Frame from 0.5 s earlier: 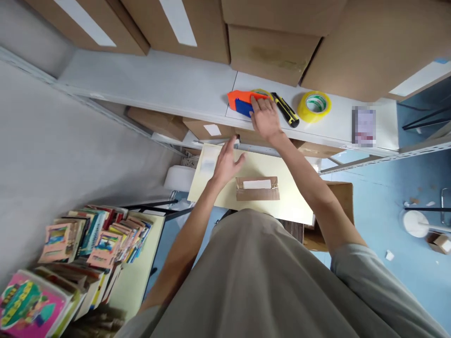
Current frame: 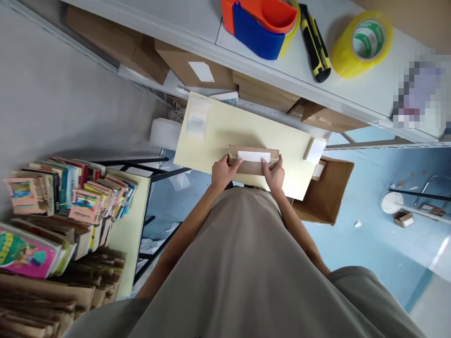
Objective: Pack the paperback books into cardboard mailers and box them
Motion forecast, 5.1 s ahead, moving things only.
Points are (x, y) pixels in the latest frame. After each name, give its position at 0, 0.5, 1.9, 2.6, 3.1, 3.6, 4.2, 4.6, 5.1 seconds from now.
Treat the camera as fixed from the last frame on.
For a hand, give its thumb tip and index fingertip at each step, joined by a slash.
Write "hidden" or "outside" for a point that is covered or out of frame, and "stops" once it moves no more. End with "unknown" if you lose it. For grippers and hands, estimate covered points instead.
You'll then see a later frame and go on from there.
small brown cardboard mailer box: (254, 160) (255, 147) (249, 150) (253, 149) (253, 149) (253, 149) (248, 153) (247, 146) (249, 150)
paperback book in translucent white sleeve: (197, 119) (197, 119) (197, 119) (198, 114) (209, 126) (225, 144) (251, 143) (246, 151) (248, 151)
left hand: (238, 159)/(232, 164) (230, 150)/(228, 157) (225, 143)/(222, 150) (205, 128)/(197, 118) unknown

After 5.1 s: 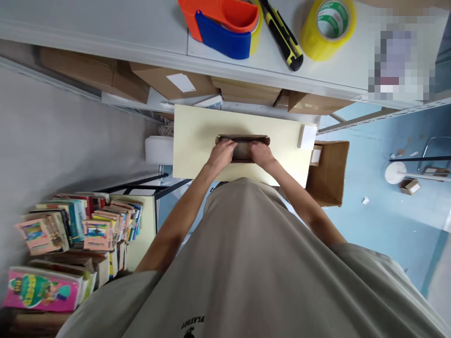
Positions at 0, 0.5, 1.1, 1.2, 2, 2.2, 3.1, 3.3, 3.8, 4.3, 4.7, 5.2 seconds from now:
orange and blue tape dispenser: (221, 25) (221, 25) (221, 25) (221, 25) (221, 25) (221, 25) (213, 29) (223, 102) (218, 152) (208, 166) (209, 170) (218, 157)
left hand: (232, 152)/(238, 148) (224, 154)/(226, 150) (228, 155)/(225, 131) (226, 153)/(228, 138) (222, 149)/(226, 148) (222, 149)/(226, 148) (207, 93)/(214, 88) (215, 136)/(218, 132) (210, 170)/(213, 166) (184, 153)/(198, 151) (189, 160)/(195, 162) (201, 147)/(203, 153)
right hand: (251, 151)/(248, 149) (262, 153)/(259, 145) (259, 155)/(268, 135) (260, 155)/(265, 134) (263, 152)/(260, 148) (263, 151)/(259, 148) (212, 63)/(228, 51) (215, 123)/(227, 113) (211, 167)/(226, 161) (209, 181)/(219, 170) (211, 183)/(220, 172) (210, 164)/(237, 166)

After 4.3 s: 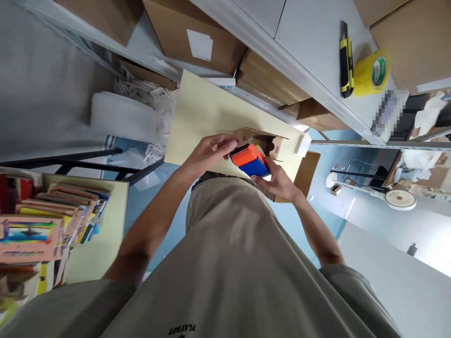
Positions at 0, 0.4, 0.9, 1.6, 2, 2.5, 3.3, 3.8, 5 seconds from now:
small brown cardboard mailer box: (262, 142) (262, 142) (262, 142) (262, 142) (250, 143) (250, 143) (266, 142) (263, 144) (271, 149)
orange and blue tape dispenser: (250, 161) (248, 165) (277, 158) (269, 146) (267, 148) (263, 148) (262, 150) (275, 152) (323, 157)
left hand: (238, 144)/(239, 143) (235, 152)/(231, 153) (229, 136)/(225, 143) (240, 136)/(236, 142) (235, 146)/(232, 138) (253, 161)/(248, 146) (261, 156)/(267, 139) (259, 156)/(261, 147) (250, 153)/(255, 142)
right hand: (250, 177)/(254, 166) (249, 179)/(253, 167) (267, 161)/(286, 167) (264, 150)/(280, 156) (259, 152)/(276, 155) (254, 153)/(272, 157) (252, 155)/(267, 153) (265, 156)/(282, 157) (319, 144)/(326, 155)

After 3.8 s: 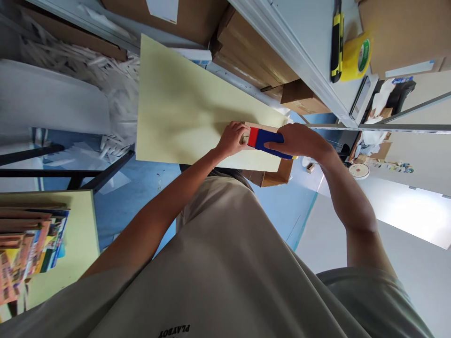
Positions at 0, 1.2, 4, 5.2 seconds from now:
small brown cardboard mailer box: (251, 131) (258, 136) (242, 139) (242, 139)
orange and blue tape dispenser: (269, 142) (307, 142) (252, 166) (249, 186)
left hand: (248, 145)/(250, 135) (238, 143)/(243, 130) (223, 169)/(217, 160) (241, 192)/(240, 193)
right hand: (261, 147)/(275, 146) (304, 129)/(309, 140) (248, 176)/(248, 173) (250, 196)/(248, 186)

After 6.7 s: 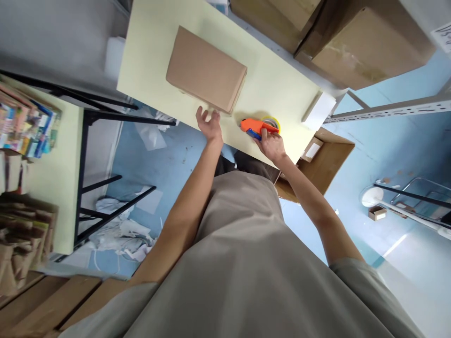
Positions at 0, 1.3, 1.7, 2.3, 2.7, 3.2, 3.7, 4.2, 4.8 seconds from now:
small brown cardboard mailer box: (206, 70) hidden (204, 60) (196, 76) (198, 82) (196, 90) (197, 90) (193, 90) (185, 80)
orange and blue tape dispenser: (259, 128) (281, 114) (249, 100) (217, 118) (260, 124) (251, 117) (250, 116) (251, 121) hidden
right hand: (254, 137)/(261, 129) (274, 121)/(280, 116) (246, 109)/(249, 101) (213, 127)/(210, 123) (255, 133)/(259, 124) (249, 127)/(250, 118) (247, 127)/(251, 116) (246, 124)/(246, 125) unknown

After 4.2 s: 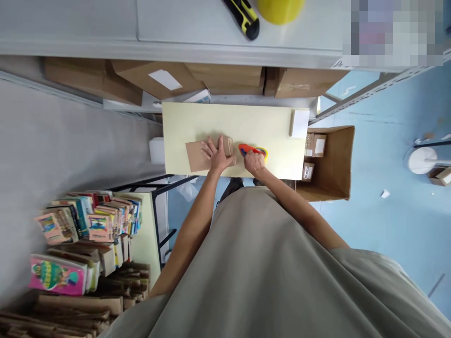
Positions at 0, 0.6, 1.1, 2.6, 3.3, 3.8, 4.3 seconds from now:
small brown cardboard mailer box: (209, 154) (205, 158) (205, 158) (210, 153) (217, 149) (220, 150) (247, 141)
orange and blue tape dispenser: (252, 152) (183, 11) outside hidden (191, 14) stops
left hand: (235, 158)/(222, 137) (217, 86)/(183, 30) (213, 126)/(195, 103) (197, 175)/(190, 165) (218, 146)/(211, 152) (209, 149)/(212, 153) (226, 158)/(229, 149)
right hand: (249, 157)/(250, 156) (184, 33)/(203, 27) outside (235, 171)/(235, 166) (237, 145)/(246, 151) (243, 150)/(242, 157) (269, 156)/(267, 145)

